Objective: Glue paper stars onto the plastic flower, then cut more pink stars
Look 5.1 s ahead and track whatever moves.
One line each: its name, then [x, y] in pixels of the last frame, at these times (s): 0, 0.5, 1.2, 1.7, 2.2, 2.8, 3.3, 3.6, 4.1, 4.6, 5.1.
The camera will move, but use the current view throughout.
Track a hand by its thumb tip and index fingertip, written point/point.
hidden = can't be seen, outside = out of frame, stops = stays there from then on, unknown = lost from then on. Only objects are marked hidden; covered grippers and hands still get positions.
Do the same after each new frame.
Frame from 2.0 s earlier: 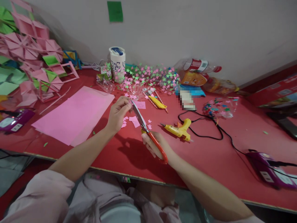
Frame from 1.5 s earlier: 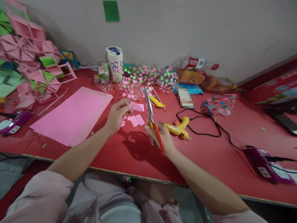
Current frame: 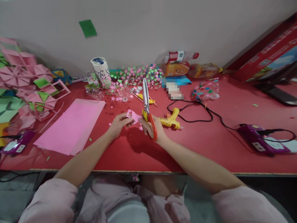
red and yellow handled scissors: [148, 112] [140, 118] [136, 124] stops
small pink paper strip: [133, 116] [118, 109] [109, 104] [108, 104] [107, 101] [106, 100] [106, 100] [106, 100] [106, 105] stops
left hand: [134, 118]/[133, 121] [123, 109]/[124, 116] [113, 104]/[115, 109] [113, 104]/[115, 108] [116, 104]/[116, 109] [114, 105]/[114, 109] [114, 105]/[114, 110] [115, 105]/[115, 110] [115, 105]/[117, 110] [114, 106]/[115, 111] [114, 106]/[115, 112]
right hand: [137, 117]/[144, 122] [132, 123]/[143, 128] [129, 131]/[141, 134] [130, 128]/[140, 134] stops

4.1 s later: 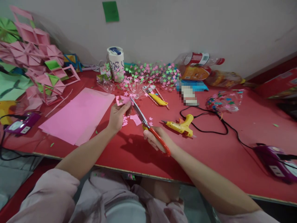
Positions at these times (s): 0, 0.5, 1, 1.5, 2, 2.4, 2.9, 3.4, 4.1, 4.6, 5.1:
small pink paper strip: [123, 100] [122, 99] [122, 99] [123, 102] [123, 102] [123, 101] [126, 95] [127, 95] stops
left hand: [130, 102]/[130, 107] [128, 103]/[128, 108] [128, 102]/[128, 109] [131, 102]/[130, 107] [131, 102]/[130, 108] [130, 102]/[129, 107] [126, 98]/[125, 103] stops

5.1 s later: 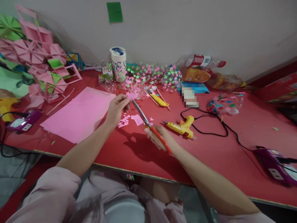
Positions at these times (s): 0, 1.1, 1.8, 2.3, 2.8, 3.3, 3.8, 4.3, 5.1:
small pink paper strip: [131, 96] [132, 95] [131, 95] [131, 95] [130, 95] [132, 96] [135, 97] [136, 97] [137, 100]
left hand: [129, 99]/[128, 103] [128, 100]/[127, 103] [135, 103]/[131, 109] [136, 103]/[131, 111] [135, 103]/[131, 110] [128, 99]/[127, 102] [128, 99]/[127, 101] [130, 99]/[128, 104] [129, 101]/[129, 104]

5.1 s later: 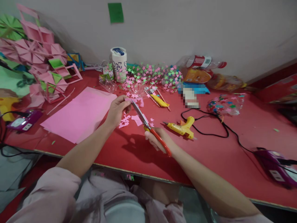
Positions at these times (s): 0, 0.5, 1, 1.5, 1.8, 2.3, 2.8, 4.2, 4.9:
small pink paper strip: [137, 100] [138, 100] [137, 101] [137, 101] [137, 101] [138, 97] [139, 98] [143, 105] [143, 105]
left hand: [130, 101]/[129, 104] [129, 100]/[129, 104] [129, 100]/[128, 105] [129, 100]/[128, 106] [129, 100]/[128, 106] [130, 101]/[130, 107] [133, 104]/[132, 111] [130, 101]/[129, 105] [130, 99]/[128, 103]

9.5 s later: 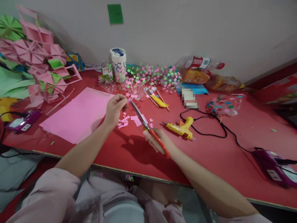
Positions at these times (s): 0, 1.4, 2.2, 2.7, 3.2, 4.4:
small pink paper star: [128, 97] [129, 99] [128, 99] [131, 102] [131, 102] [133, 104]
left hand: [127, 99]/[126, 102] [128, 101]/[127, 106] [127, 101]/[127, 106] [130, 103]/[130, 111] [132, 104]/[129, 112] [132, 104]/[133, 108]

